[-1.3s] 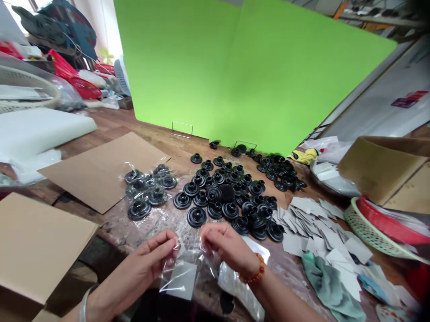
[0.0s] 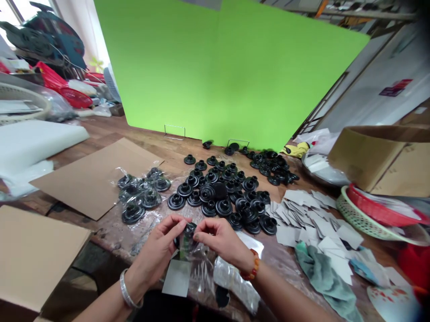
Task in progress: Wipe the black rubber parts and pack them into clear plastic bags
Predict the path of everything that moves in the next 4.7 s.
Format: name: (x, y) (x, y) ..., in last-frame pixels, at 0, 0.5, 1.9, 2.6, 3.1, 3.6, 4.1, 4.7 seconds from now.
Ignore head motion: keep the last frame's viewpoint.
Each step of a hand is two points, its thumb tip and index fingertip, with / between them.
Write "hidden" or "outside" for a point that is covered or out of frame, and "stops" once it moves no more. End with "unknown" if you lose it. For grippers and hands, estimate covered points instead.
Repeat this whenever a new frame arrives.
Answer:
clear plastic bag: (193, 261) (191, 245) (141, 174) (146, 168) stops
round black rubber part: (189, 234) (187, 230) (144, 173) (145, 169) stops
clear plastic bag: hidden hidden hidden (237, 269) (214, 271) (188, 270) (163, 263) (153, 264)
left hand: (188, 221)/(188, 222) (184, 220)/(183, 222) (141, 161)/(139, 163) (236, 267)/(237, 281) (228, 257)/(224, 249) (189, 245)/(184, 244) (166, 238)/(155, 248) (151, 232)/(147, 246)
right hand: (195, 235)/(196, 238) (199, 221)/(201, 227) (234, 230)/(231, 230) (243, 260)/(242, 268) (221, 286)/(214, 288) (185, 253)/(184, 246) (168, 238)/(170, 243) (154, 249)/(166, 246)

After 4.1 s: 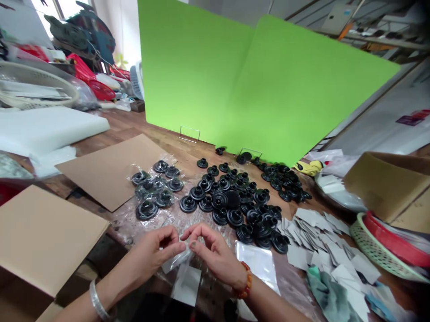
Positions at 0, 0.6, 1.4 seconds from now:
clear plastic bag: (183, 267) (174, 266) (181, 250)
left hand: (186, 241)/(174, 250) (173, 233)/(166, 247) (175, 235)/(178, 239)
right hand: (191, 242)/(191, 247) (179, 252)/(188, 249) (194, 197)/(190, 194)

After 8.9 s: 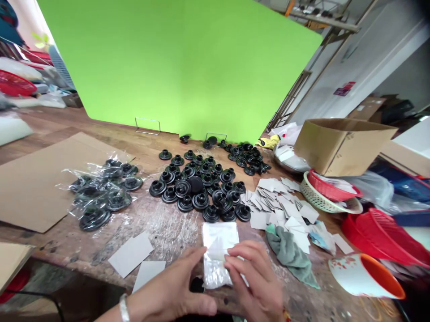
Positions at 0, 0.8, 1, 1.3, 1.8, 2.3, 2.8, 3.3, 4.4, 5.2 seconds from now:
clear plastic bag: (217, 253) (167, 269) (154, 271) (154, 267) (150, 236) (168, 245) (172, 249) (174, 248) (166, 250) (153, 258)
round black rubber part: (201, 200) (201, 200) (201, 200) (201, 200) (178, 198) (168, 198) (190, 201) (196, 195) (163, 205) (157, 223)
left hand: (223, 315)/(222, 253) (170, 248)/(161, 247) (161, 241)/(157, 255) (154, 235)/(149, 255) (145, 220)/(143, 225) (164, 223)/(168, 226) (163, 229)/(166, 233) (164, 228)/(167, 233) (158, 223)/(163, 225) (154, 215)/(155, 210)
right hand: (235, 268)/(227, 266) (177, 239)/(176, 241) (157, 254)/(161, 239) (161, 237)/(168, 244) (181, 193)/(171, 186) (177, 185)/(177, 179) (195, 187)/(198, 186) (198, 186)/(202, 187) (168, 205)/(174, 204) (167, 217)/(168, 223)

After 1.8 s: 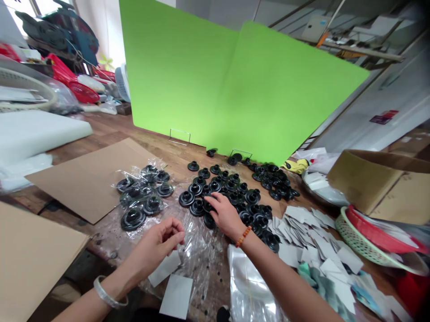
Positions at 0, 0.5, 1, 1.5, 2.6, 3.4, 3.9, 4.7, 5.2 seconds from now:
clear plastic bag: (191, 250) (207, 263) (211, 269) (213, 269) (209, 271) (199, 277) (199, 258) (198, 264) (202, 274)
round black rubber part: (210, 213) (207, 213) (223, 219) (230, 213) (205, 221) (200, 238) (198, 238) (197, 249) (201, 248)
left hand: (188, 232)/(183, 237) (202, 239)/(204, 242) (202, 245)/(203, 250) (202, 244)/(203, 249) (200, 239)/(203, 241) (199, 230)/(196, 224) (194, 221)/(193, 220) (199, 232)/(198, 233) (202, 223)/(204, 229)
right hand: (213, 208)/(204, 200) (217, 202)/(216, 196) (229, 205)/(230, 204) (233, 205)/(236, 207) (210, 221)/(212, 220) (209, 233)/(209, 240) (208, 229)/(208, 234) (201, 233)/(206, 240) (208, 233)/(210, 241)

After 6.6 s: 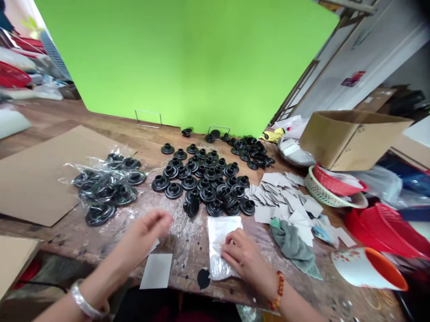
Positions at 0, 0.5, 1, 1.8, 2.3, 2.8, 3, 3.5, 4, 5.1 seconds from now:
clear plastic bag: (224, 246) (224, 248) (213, 268) (181, 277) (163, 247) (179, 260) (177, 268) (174, 266) (186, 261) (95, 168)
round black rubber part: (191, 207) (191, 207) (191, 207) (191, 207) (192, 201) (182, 212) (184, 231) (189, 233) (188, 229) (99, 170)
left hand: (174, 220)/(172, 224) (209, 241)/(219, 258) (212, 247)/(212, 249) (169, 258)/(165, 264) (149, 231)/(151, 234) (173, 239)/(182, 236) (181, 236)/(183, 238) (186, 228)/(186, 231) (187, 218)/(185, 216) (99, 152)/(88, 151)
right hand: (223, 254)/(223, 257) (225, 250)/(225, 257) (207, 296)/(203, 278) (178, 234)/(188, 257) (193, 207)/(191, 204) (188, 207)/(187, 204) (189, 221)/(187, 217) (193, 224)/(200, 221) (195, 221)/(197, 228) (227, 228)/(226, 233)

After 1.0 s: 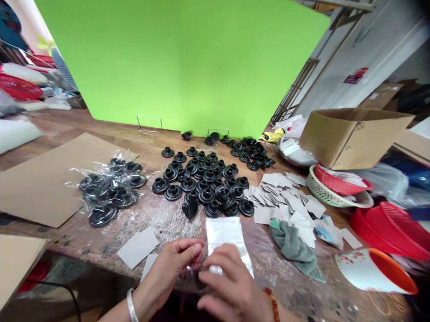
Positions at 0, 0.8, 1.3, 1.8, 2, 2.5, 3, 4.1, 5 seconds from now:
clear plastic bag: (208, 267) (176, 275) (160, 246) (174, 258) (173, 266) (171, 264) (183, 260) (98, 172) (116, 165)
round black rubber part: (190, 207) (190, 207) (191, 202) (178, 212) (181, 230) (186, 233) (185, 229) (101, 174) (117, 166)
clear plastic bag: hidden hidden hidden hidden hidden hidden hidden (224, 248) (205, 265)
left hand: (207, 246)/(208, 248) (164, 256)/(161, 262) (146, 230)/(148, 234) (167, 237)/(177, 235) (176, 235)/(178, 237) (180, 227)/(181, 230) (182, 217)/(181, 216) (101, 157)/(92, 156) (220, 248)/(213, 268)
right hand: (201, 293)/(197, 276) (173, 232)/(184, 256) (191, 208)/(189, 205) (182, 206)/(183, 204) (184, 220)/(184, 217) (189, 223)/(196, 221) (191, 221)/(193, 227) (223, 228)/(222, 233) (209, 295)/(199, 300)

